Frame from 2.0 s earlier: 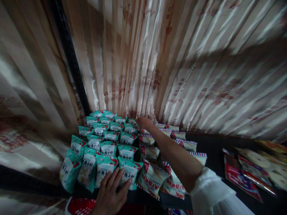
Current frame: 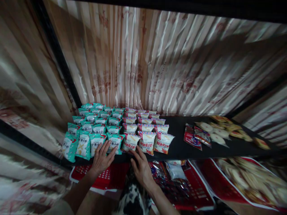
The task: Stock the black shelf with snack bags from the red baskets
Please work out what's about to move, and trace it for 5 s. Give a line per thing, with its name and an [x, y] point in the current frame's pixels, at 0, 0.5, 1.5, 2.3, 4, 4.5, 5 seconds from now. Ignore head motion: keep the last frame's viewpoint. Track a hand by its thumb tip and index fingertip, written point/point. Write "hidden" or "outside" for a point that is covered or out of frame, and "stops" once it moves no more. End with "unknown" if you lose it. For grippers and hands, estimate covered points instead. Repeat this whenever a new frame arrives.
left hand: [114, 154]/[117, 147] [120, 158]/[126, 154] [126, 158]/[131, 153] stops
right hand: [132, 159]/[130, 151] [141, 148]/[137, 142] [126, 125]/[125, 127] [128, 120]/[127, 119] [127, 114]/[126, 112] [129, 110]/[129, 110] [128, 110]/[129, 111]

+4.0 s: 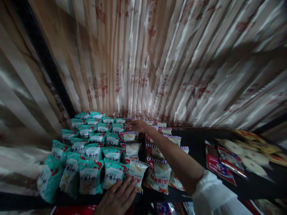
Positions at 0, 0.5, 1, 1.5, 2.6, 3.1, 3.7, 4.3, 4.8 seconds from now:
white and red snack bag: [158, 174] [158, 174] [158, 174] [158, 174] [159, 181] [155, 175] [152, 173] stops
white and red snack bag: [155, 151] [155, 151] [155, 151] [155, 151] [155, 151] [153, 150] [146, 151] stops
left hand: [130, 201]/[137, 190] [131, 198]/[137, 189] [130, 199]/[137, 190] [126, 201]/[135, 191] [127, 203]/[137, 194] [147, 207]/[158, 201] [147, 206]/[155, 196] stops
right hand: [130, 128]/[129, 125] [133, 122]/[132, 122] [131, 122]/[132, 123] [163, 133]/[159, 127] [185, 203]/[174, 189] [158, 155]/[154, 146] [150, 150]/[148, 149] [153, 139]/[149, 136] [150, 139]/[146, 137]

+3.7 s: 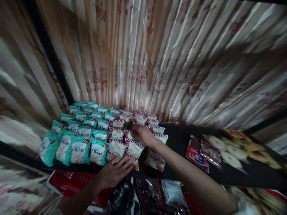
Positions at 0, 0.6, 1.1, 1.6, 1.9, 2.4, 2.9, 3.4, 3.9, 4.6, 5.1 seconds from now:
right hand: [133, 133]/[132, 133] [139, 126]/[137, 124] [136, 126]/[134, 124] [133, 125]/[131, 123] [131, 125]/[129, 123] [139, 120]/[138, 116] [135, 120]/[134, 117] [141, 115]/[140, 114] unknown

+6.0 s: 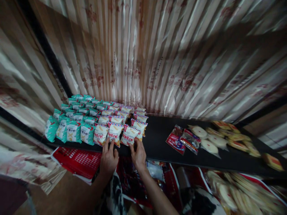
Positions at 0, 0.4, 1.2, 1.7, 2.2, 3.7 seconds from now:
left hand: [114, 149]/[115, 140] [120, 153]/[125, 143] [126, 153]/[130, 143] [127, 152]/[130, 142] [126, 152]/[130, 143] [127, 150]/[131, 145]
right hand: [132, 144]/[133, 140] [144, 140]/[145, 136] [135, 135]/[136, 129] [134, 135]/[134, 132] [141, 130]/[143, 126] [138, 122]/[137, 123]

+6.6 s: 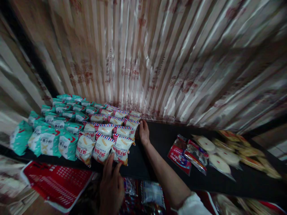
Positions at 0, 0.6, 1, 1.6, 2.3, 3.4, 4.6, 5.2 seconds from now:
white and red snack bag: hidden hidden hidden [151, 196] outside outside [125, 160] [119, 160]
left hand: [115, 173]/[122, 162] [118, 183]/[124, 177] [128, 203]/[131, 207] unknown
right hand: [141, 122]/[141, 120] [147, 149]/[144, 142] [160, 198]/[162, 187] [165, 203]/[158, 197] outside/[146, 199] outside/[111, 210] [125, 172]/[131, 164] [122, 173]/[125, 164]

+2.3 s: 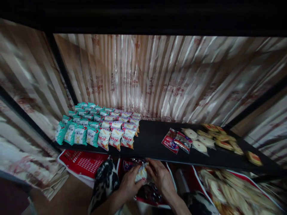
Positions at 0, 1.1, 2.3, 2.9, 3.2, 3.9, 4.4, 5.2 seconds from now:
white and red snack bag: [141, 173] [126, 169] [132, 144] [128, 143] stops
left hand: [143, 182]/[141, 166] [120, 170]/[129, 161] [119, 157]/[122, 148] [117, 154]/[121, 146] [117, 153]/[120, 145] [118, 152]/[121, 146] [124, 155]/[128, 150] [123, 154]/[128, 149]
right hand: [148, 165]/[146, 159] [131, 174]/[127, 162] [133, 150]/[136, 147] [131, 150]/[132, 147] [129, 149]/[131, 146] [127, 149]/[133, 144] [142, 139]/[142, 135] [137, 123]/[136, 124]

